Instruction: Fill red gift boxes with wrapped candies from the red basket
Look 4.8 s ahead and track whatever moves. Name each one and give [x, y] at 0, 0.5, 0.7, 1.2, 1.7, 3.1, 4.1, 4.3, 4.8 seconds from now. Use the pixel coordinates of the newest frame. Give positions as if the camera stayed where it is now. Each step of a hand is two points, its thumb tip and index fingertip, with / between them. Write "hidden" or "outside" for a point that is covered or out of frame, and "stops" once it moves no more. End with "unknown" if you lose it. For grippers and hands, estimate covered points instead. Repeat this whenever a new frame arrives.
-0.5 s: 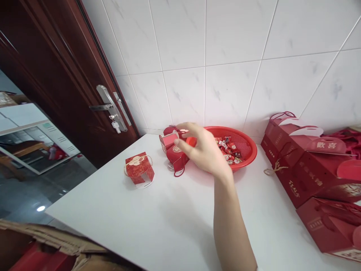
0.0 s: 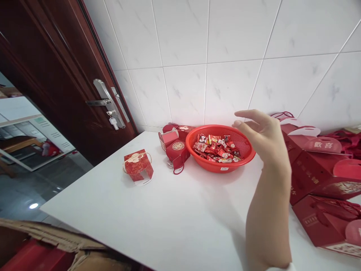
red gift box with white lining and red cord handles: hidden hidden [180, 173] [193, 182] [194, 194] [199, 194] [208, 194] [212, 191] [212, 187]
right hand: [235, 122]/[233, 116] [220, 142]/[216, 134] [207, 161]/[201, 149] [198, 178]/[197, 170] [186, 181]/[197, 176] [211, 195]/[200, 177] [224, 199]/[227, 182] [225, 168]/[228, 163] [219, 148]/[220, 143]

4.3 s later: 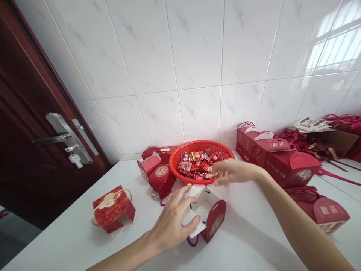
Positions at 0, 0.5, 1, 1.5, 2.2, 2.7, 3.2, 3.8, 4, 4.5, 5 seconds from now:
left hand: [196, 221]/[197, 208] [205, 185]/[206, 178] [198, 184]/[199, 167] [197, 173]/[195, 167] [205, 151]/[203, 153] [205, 147]/[204, 151] [202, 146]/[203, 151] [198, 154]/[201, 151] [196, 158]/[202, 155] [199, 176]/[203, 167] [195, 159]/[200, 156]
right hand: [213, 185]/[215, 179] [204, 165]/[204, 158] [207, 176]/[204, 164] [209, 166]/[205, 160] [202, 150]/[204, 150] [208, 146]/[212, 146] [202, 147]/[212, 149] [202, 151]/[209, 154] [204, 156]/[207, 156] stops

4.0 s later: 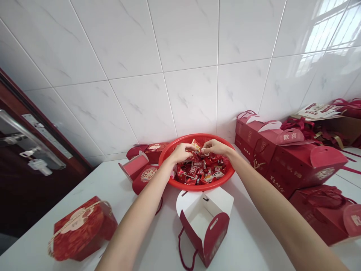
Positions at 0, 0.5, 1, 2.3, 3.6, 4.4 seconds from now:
left hand: [190, 155]/[198, 151] [195, 176]/[200, 165] [190, 157]/[195, 153] [196, 156]/[199, 156] [200, 153]/[198, 142] [205, 167]/[209, 165]
right hand: [200, 153]/[204, 153] [202, 152]/[206, 151] [203, 152]/[205, 151] [203, 150]/[204, 148] [201, 149]/[204, 146] [205, 148]/[207, 145]

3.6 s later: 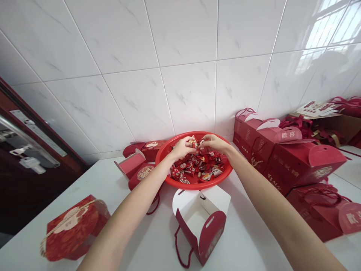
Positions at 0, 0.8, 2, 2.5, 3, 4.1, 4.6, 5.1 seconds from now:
left hand: [197, 152]/[196, 140] [203, 165]/[207, 164] [198, 153]/[196, 157] [199, 141]/[195, 145] [202, 145]/[200, 148] [199, 157]/[200, 146] [201, 186]/[199, 165] [183, 241]/[187, 204]
right hand: [199, 147]/[201, 144] [202, 146]/[204, 143] [202, 145]/[206, 141] [199, 142]/[204, 140] [201, 138]/[205, 138] [202, 132]/[207, 133] [202, 156]/[202, 153] [193, 201]/[193, 191]

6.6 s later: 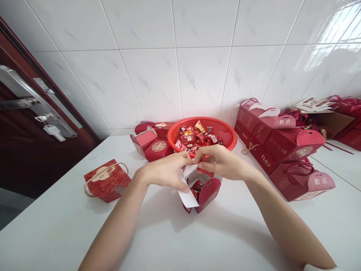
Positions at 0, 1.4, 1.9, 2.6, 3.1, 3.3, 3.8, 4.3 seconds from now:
red gift box with white lining and red cord handles: [199, 189] [200, 189] [201, 193] [200, 189] [202, 185] [202, 185] [208, 180] [274, 148]
left hand: [190, 191]/[195, 173] [193, 185]/[200, 167] [204, 190]/[198, 185] [196, 187]/[202, 172] [197, 184]/[204, 167] [201, 166]/[205, 147] [209, 161]/[211, 139] [203, 150]/[202, 143]
right hand: [200, 166]/[197, 168] [206, 202]/[221, 189] [208, 205]/[215, 189] [208, 182]/[218, 174] [210, 167]/[217, 164] [209, 165]/[215, 163] [209, 163]/[212, 158] [331, 101]/[334, 100]

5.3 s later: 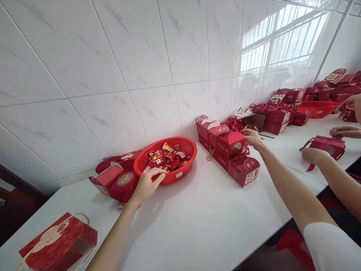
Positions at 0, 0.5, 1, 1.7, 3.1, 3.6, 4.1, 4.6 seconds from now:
red gift box with gold emblem and cord handles: [124, 185] [124, 185] [124, 185] [128, 189] [148, 204] [156, 201] [161, 201] [161, 209]
left hand: [165, 173]/[167, 175] [165, 173]/[167, 175] [164, 175]/[168, 176] [121, 206]/[125, 178] [149, 188]/[139, 202] [152, 185]/[151, 196] [156, 184]/[156, 186] [165, 189]/[169, 187]
right hand: [237, 136]/[240, 133] [232, 145]/[235, 144] [241, 123]/[246, 120] [158, 263]/[157, 262] [158, 222]/[156, 199] [159, 220]/[166, 188] [161, 218]/[167, 188] [161, 220]/[163, 199]

